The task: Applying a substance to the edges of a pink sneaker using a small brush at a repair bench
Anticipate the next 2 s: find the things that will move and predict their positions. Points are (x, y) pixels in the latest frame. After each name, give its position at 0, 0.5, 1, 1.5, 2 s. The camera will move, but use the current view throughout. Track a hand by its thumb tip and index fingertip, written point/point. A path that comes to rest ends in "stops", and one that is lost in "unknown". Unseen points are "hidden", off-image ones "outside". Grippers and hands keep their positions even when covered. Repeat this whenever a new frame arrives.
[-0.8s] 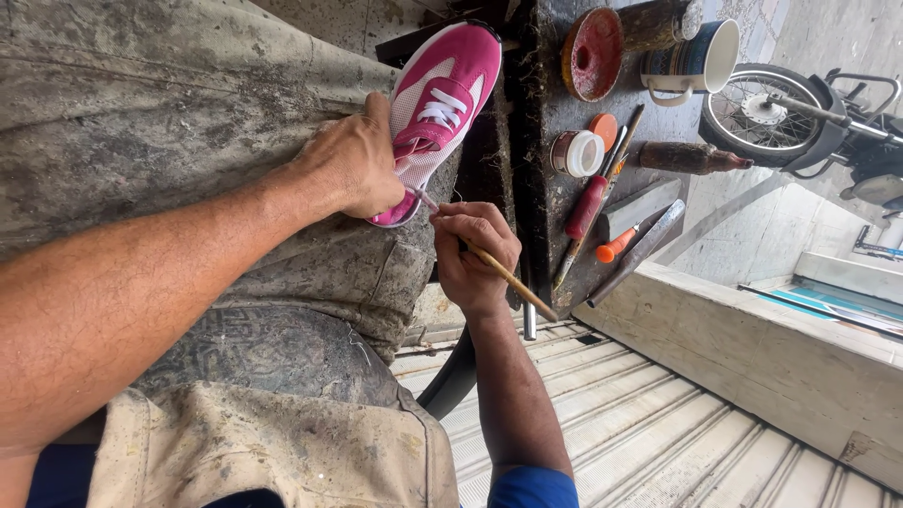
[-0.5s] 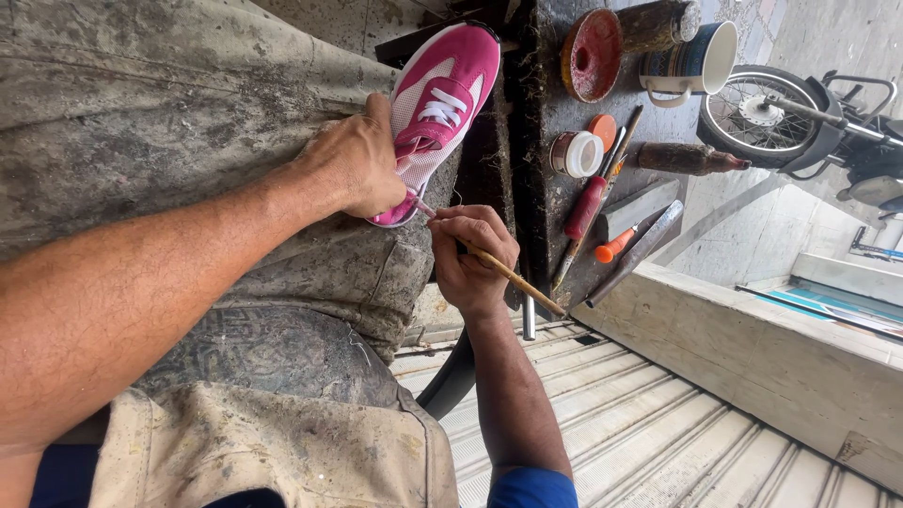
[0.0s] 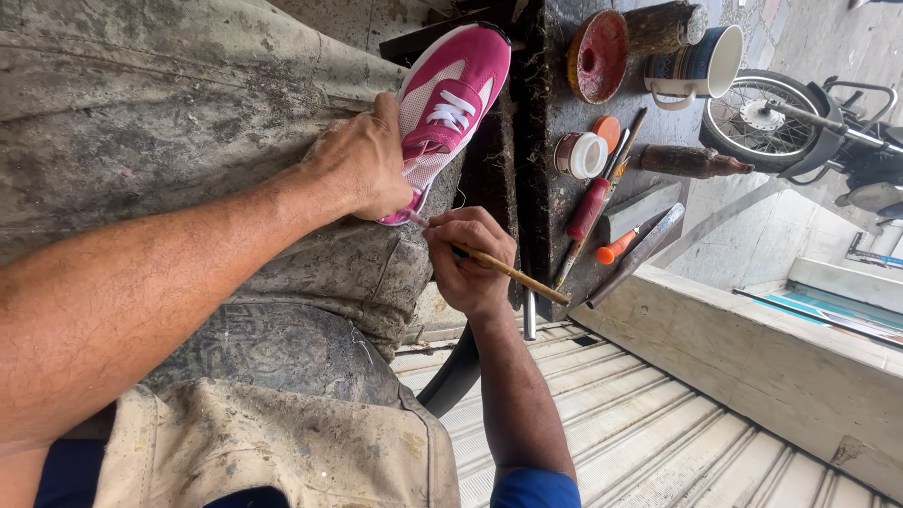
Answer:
small wooden-handled brush: (488, 260) (443, 270) (505, 238) (495, 244) (521, 250)
right hand: (431, 225)/(434, 236) (434, 216)/(420, 222) (445, 212)/(454, 222) (442, 201)/(443, 210) (463, 234)/(478, 237)

